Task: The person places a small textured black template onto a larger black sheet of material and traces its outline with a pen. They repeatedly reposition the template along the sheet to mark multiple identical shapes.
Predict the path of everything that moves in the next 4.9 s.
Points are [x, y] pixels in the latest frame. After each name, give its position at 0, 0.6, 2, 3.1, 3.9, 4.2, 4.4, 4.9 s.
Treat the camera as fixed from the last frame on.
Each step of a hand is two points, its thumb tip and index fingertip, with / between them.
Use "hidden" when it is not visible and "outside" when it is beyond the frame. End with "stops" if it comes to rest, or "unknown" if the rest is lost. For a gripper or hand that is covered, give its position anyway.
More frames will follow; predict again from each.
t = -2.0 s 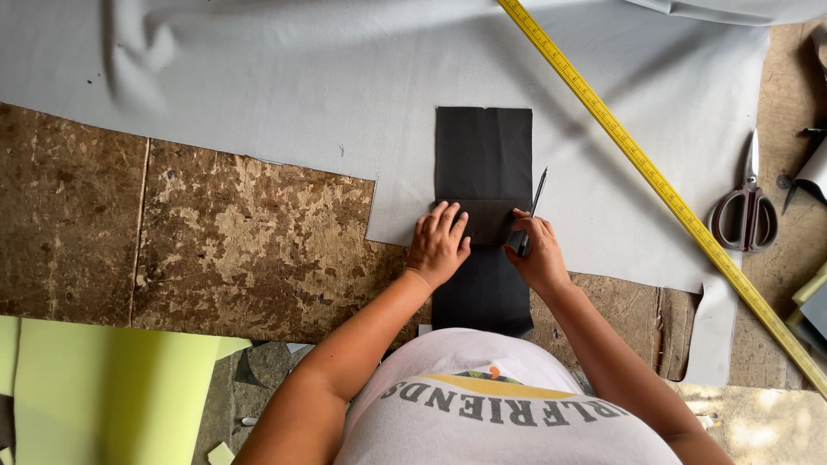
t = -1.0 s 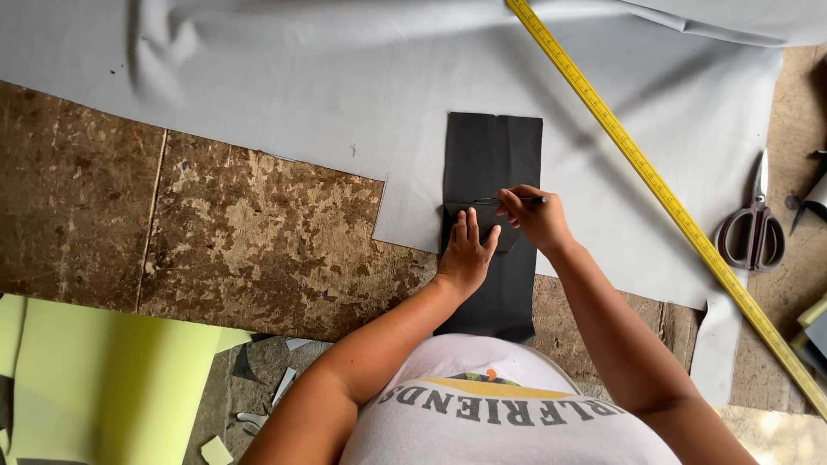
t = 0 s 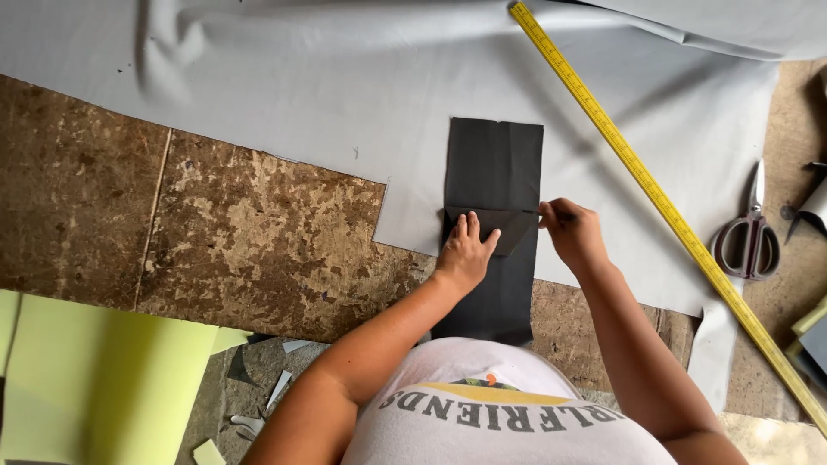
textured black trapezoid template: [492, 230] [486, 226] [489, 231] [490, 186] [487, 264] [491, 240] stops
pen: [548, 214] [481, 256] [565, 253] [553, 290] [555, 273] [557, 243] stops
left hand: [484, 249]/[498, 233] [471, 235]/[496, 228] [493, 232]/[486, 227] [478, 220]/[474, 198] [438, 281]/[446, 273] [454, 259]/[459, 248] stops
right hand: [541, 205]/[543, 216] [471, 252]/[464, 244] [561, 250]/[552, 248] [542, 294]/[533, 284] [521, 289]/[527, 280] [526, 263]/[531, 255] stops

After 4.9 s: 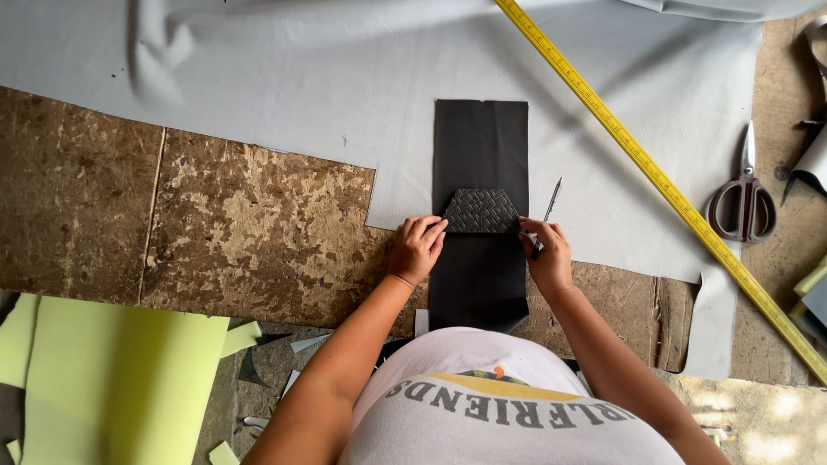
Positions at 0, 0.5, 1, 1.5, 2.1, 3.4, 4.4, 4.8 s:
textured black trapezoid template: [482, 211] [481, 210] [481, 211] [478, 209] [481, 211] [475, 213] [483, 211] [491, 238]
pen: [548, 214] [548, 212] [548, 214] [547, 214] [516, 171] [449, 196] [561, 232] [587, 263]
left hand: [444, 231]/[450, 220] [444, 229]/[449, 219] [444, 229]/[449, 220] [488, 242]/[495, 223] [493, 240]/[499, 223] [494, 248]/[499, 238] [495, 232]/[495, 227] [491, 236]/[495, 231]
right hand: [519, 234]/[521, 226] [519, 232]/[522, 226] [518, 233]/[522, 228] [517, 232]/[521, 229] [506, 170]/[505, 162] [438, 198]/[445, 206] [551, 227]/[553, 234] [576, 255]/[574, 258]

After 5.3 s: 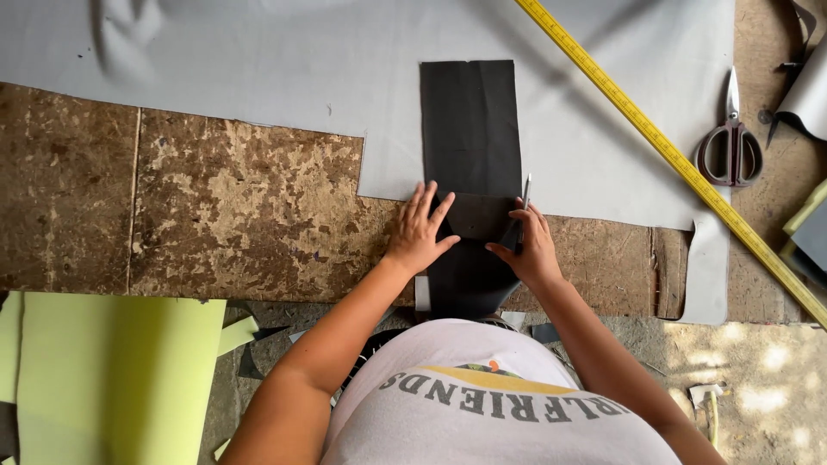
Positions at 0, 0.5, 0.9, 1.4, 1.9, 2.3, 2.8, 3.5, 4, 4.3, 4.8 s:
pen: [523, 211] [514, 214] [514, 213] [513, 212] [511, 214] [510, 215] [509, 253] [460, 249] [484, 262] [554, 246] [515, 195]
left hand: [459, 238]/[454, 194] [454, 245]/[443, 211] [454, 242]/[442, 207] [454, 241]/[442, 207] [452, 235]/[440, 209] [448, 229]/[465, 219] [454, 218]/[483, 212] [465, 221]/[478, 213] [493, 217]/[472, 218] [489, 213]/[475, 211] [462, 245]/[471, 229]
right hand: [488, 247]/[514, 216] [481, 250]/[501, 225] [480, 247]/[500, 222] [479, 247]/[499, 223] [479, 247]/[498, 223] [476, 248]/[497, 224] [507, 263]/[495, 253] [452, 249]/[445, 245] [483, 263]/[470, 262] [543, 235]/[526, 234] [494, 244]/[502, 207]

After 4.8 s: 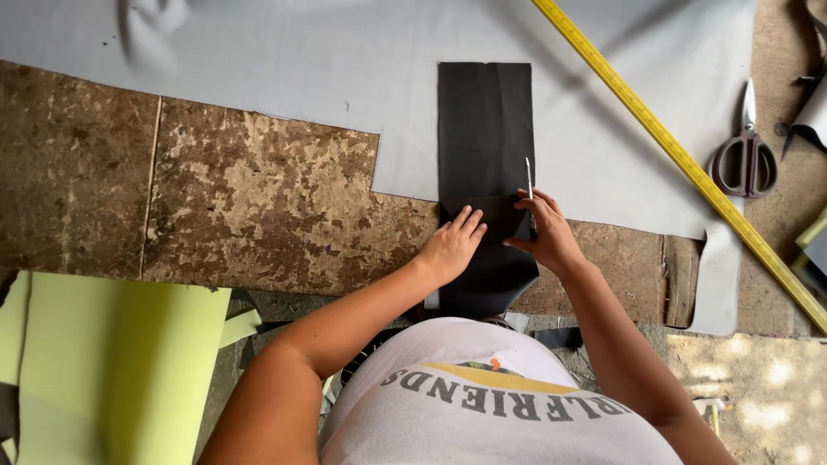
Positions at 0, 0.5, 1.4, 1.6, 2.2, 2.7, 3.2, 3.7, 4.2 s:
pen: [531, 195] [530, 199] [530, 199] [530, 200] [532, 200] [571, 235] [563, 246] [501, 250] [524, 252]
left hand: [474, 243]/[484, 228] [470, 239]/[482, 227] [437, 191]/[446, 188] [456, 201]/[465, 202] [474, 220]/[490, 217] [501, 221]/[497, 208] [488, 216]/[500, 214] [477, 233]/[501, 209] [473, 234]/[500, 211]
right hand: [507, 243]/[517, 206] [501, 245]/[517, 212] [500, 244]/[516, 211] [501, 245]/[516, 211] [500, 244]/[518, 209] [572, 242]/[568, 228] [570, 246]/[551, 242] [490, 243]/[484, 244] [519, 247]/[513, 248]

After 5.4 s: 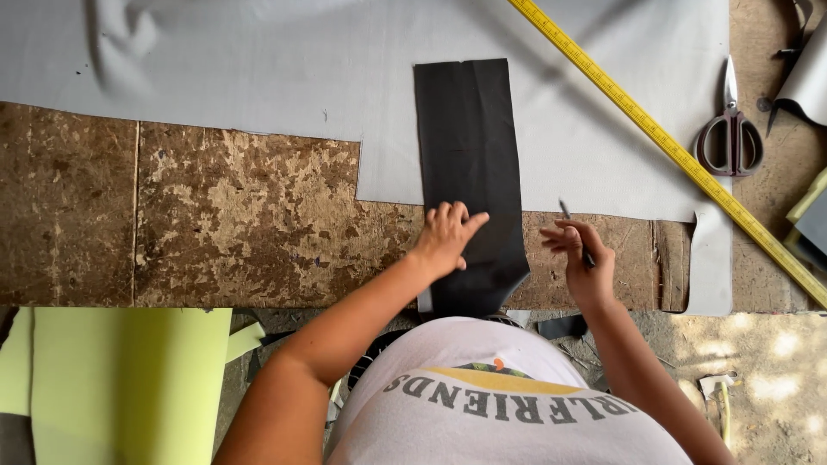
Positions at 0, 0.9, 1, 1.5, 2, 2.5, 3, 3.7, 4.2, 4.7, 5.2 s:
textured black trapezoid template: [476, 232] [509, 257] [516, 254] [511, 215] [496, 190] [444, 188] [437, 191] stops
long black sheet of material: [470, 185] [475, 186] [482, 183] [429, 145] [430, 159] [437, 183] stops
pen: [575, 232] [560, 228] [568, 224] [563, 186] [552, 159] [487, 151] [494, 179] stops
left hand: [461, 267]/[484, 214] [452, 150]/[429, 128] [457, 133]/[445, 123] [422, 172]/[393, 159] [434, 265]/[425, 241] [434, 317]/[439, 319] [397, 220]/[397, 200] [401, 220]/[405, 209] stops
right hand: [570, 227]/[554, 223] [524, 286]/[537, 253] [533, 282]/[547, 252] [524, 244]/[540, 211] [509, 218]/[530, 183] [464, 212]/[469, 167] [472, 208]/[478, 195] [470, 203]/[476, 190] stops

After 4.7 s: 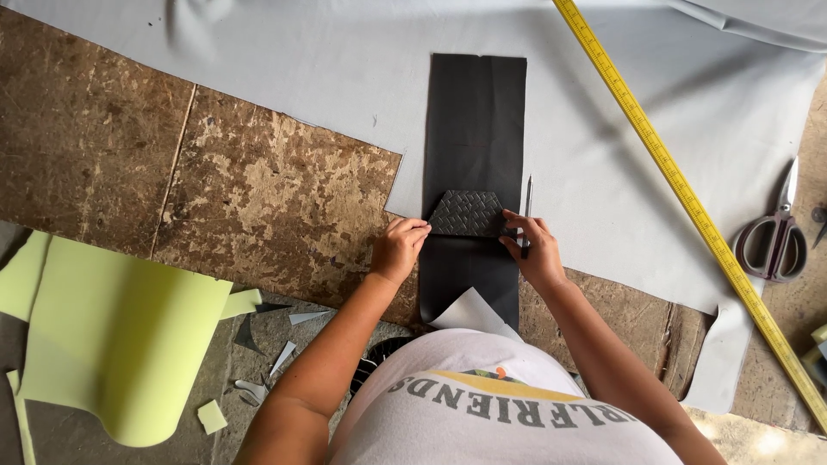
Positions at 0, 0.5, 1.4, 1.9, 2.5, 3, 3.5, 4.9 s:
textured black trapezoid template: [468, 214] [468, 215] [468, 214] [470, 214] [469, 211] [463, 216] [470, 215] [469, 304]
pen: [527, 214] [528, 215] [527, 215] [525, 217] [569, 197] [448, 203] [501, 164] [524, 293]
left hand: [425, 235]/[431, 230] [426, 236]/[431, 232] [427, 235]/[430, 230] [448, 232]/[449, 229] [469, 231]/[470, 220] [479, 247]/[481, 242] [480, 248]/[488, 229] [450, 328]/[461, 292]
right hand: [499, 238]/[507, 227] [500, 238]/[508, 226] [500, 237]/[507, 228] [498, 238]/[506, 230] [576, 190]/[571, 181] [436, 205]/[437, 212] [487, 165]/[491, 168] [480, 323]/[504, 299]

